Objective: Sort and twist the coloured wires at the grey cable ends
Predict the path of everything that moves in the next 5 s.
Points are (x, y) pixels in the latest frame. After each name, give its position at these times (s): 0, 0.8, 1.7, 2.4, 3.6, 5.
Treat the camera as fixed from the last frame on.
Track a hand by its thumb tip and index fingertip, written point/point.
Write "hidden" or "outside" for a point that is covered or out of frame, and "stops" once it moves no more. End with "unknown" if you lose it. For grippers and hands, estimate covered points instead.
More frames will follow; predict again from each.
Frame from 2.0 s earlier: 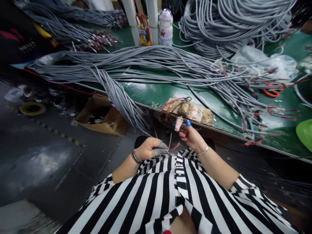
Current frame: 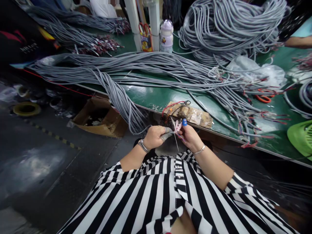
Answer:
grey cable with coloured wire ends: (168, 133) (164, 146) (168, 138) (163, 149) (147, 147) (153, 151)
left hand: (171, 135)/(172, 133) (166, 148)/(167, 146) (168, 139)/(169, 136) (164, 150)/(165, 147) (152, 133)/(154, 128) (178, 53)/(174, 53)
right hand: (184, 119)/(179, 128) (188, 121)/(181, 130) (182, 120)/(177, 128) (189, 120)/(180, 128) (203, 123)/(197, 130) (212, 114)/(207, 113)

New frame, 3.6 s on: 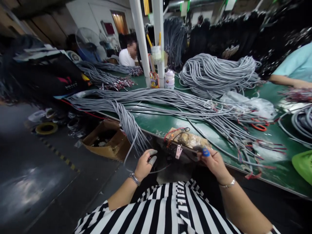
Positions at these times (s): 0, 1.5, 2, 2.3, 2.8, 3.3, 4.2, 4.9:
grey cable with coloured wire ends: (149, 172) (154, 177) hidden hidden hidden hidden hidden hidden
grey cable with coloured wire ends: hidden (174, 101) (233, 171) (162, 155) (150, 182) (162, 173) (173, 172) (173, 176)
left hand: (155, 157)/(157, 152) (176, 98)/(173, 97) (235, 177)/(229, 173) (166, 157)/(174, 166) (152, 187)/(151, 189) (165, 174)/(166, 179) (172, 173)/(171, 176) (171, 178)/(174, 177)
right hand: (200, 150)/(197, 156) (209, 142)/(205, 140) unknown

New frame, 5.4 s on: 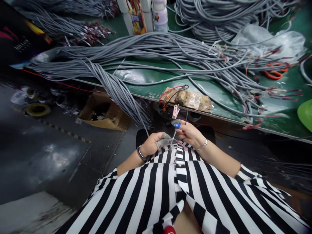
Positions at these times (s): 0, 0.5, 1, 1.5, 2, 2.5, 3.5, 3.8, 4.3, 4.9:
grey cable with coloured wire ends: (166, 140) (151, 131) (154, 145) (163, 126) (165, 120) (167, 121) (159, 128) (164, 121) (165, 123) (156, 135)
left hand: (169, 140)/(169, 142) (151, 133)/(151, 139) (154, 143)/(156, 146) (168, 129)/(167, 128) (168, 117)/(167, 122) (170, 120)/(168, 125) (161, 128)/(163, 130) (166, 121)/(167, 124) (169, 122)/(168, 126) (160, 135)/(160, 137)
right hand: (175, 124)/(176, 124) (165, 139)/(160, 129) (174, 133)/(173, 134) (184, 111)/(179, 123) (180, 103)/(174, 114) (179, 103)/(175, 113) (179, 105)/(175, 115) (181, 106)/(180, 114) (180, 103)/(175, 113) (179, 115)/(176, 120)

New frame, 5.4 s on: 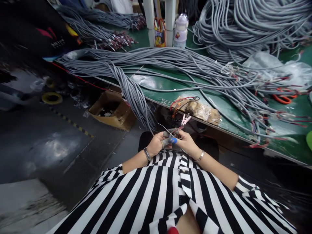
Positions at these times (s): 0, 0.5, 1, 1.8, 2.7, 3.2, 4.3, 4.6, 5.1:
grey cable with coloured wire ends: (167, 138) (154, 128) (163, 137) (168, 140) (175, 128) (176, 128) (173, 130) (173, 133) (171, 140)
left hand: (173, 140)/(170, 139) (156, 123)/(159, 130) (166, 138)/(167, 137) (173, 141)/(174, 140) (181, 129)/(178, 131) (181, 131)/(179, 132) (178, 132)/(178, 132) (179, 134)/(178, 134) (176, 140)/(175, 140)
right hand: (171, 139)/(170, 134) (174, 137)/(178, 143) (170, 136)/(167, 125) (194, 128)/(194, 133) (186, 116)/(188, 123) (188, 117)/(187, 125) (192, 115)/(188, 124) (190, 112)/(184, 122) (195, 114)/(186, 123)

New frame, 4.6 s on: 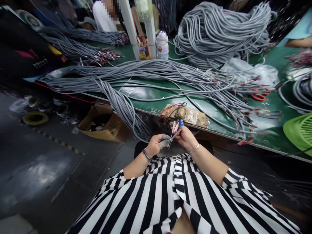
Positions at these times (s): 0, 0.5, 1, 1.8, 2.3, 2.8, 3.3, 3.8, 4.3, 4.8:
grey cable with coloured wire ends: (166, 141) (165, 148) (153, 147) hidden hidden hidden hidden hidden hidden hidden
grey cable with coloured wire ends: hidden hidden hidden (195, 99) (186, 150) (153, 152) (158, 148) (165, 143) (166, 151) (163, 152)
left hand: (171, 141)/(171, 141) (169, 148)/(169, 148) (160, 131)/(162, 128) (195, 103)/(194, 103) (188, 155)/(189, 159) (153, 154)/(154, 158) (159, 149)/(159, 152) (167, 146)/(169, 146) (169, 154)/(170, 151) (166, 156)/(169, 154)
right hand: (179, 119)/(176, 128) (185, 120)/(178, 129) (192, 126)/(192, 131) (198, 123)/(195, 123) (197, 124)/(194, 125) (162, 149)/(163, 145) (163, 146)/(165, 145) (183, 140)/(181, 138) (180, 150)/(178, 148) (174, 138)/(176, 143)

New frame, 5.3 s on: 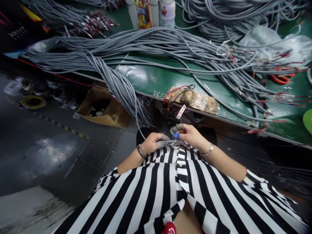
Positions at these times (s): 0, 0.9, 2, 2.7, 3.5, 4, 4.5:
grey cable with coloured wire ends: (166, 141) (163, 139) (162, 129) (170, 122) (165, 141) (165, 139) (169, 122)
left hand: (170, 145)/(171, 142) (163, 141)/(165, 139) (163, 131)/(165, 128) (173, 121)/(173, 123) (168, 142)/(169, 141) (168, 142)/(169, 141) (172, 123)/(172, 122)
right hand: (172, 137)/(174, 132) (181, 125)/(182, 124) (195, 112)/(188, 122) (185, 104)/(183, 114) (189, 113)/(181, 124) (181, 120)/(185, 125) (186, 104)/(181, 113)

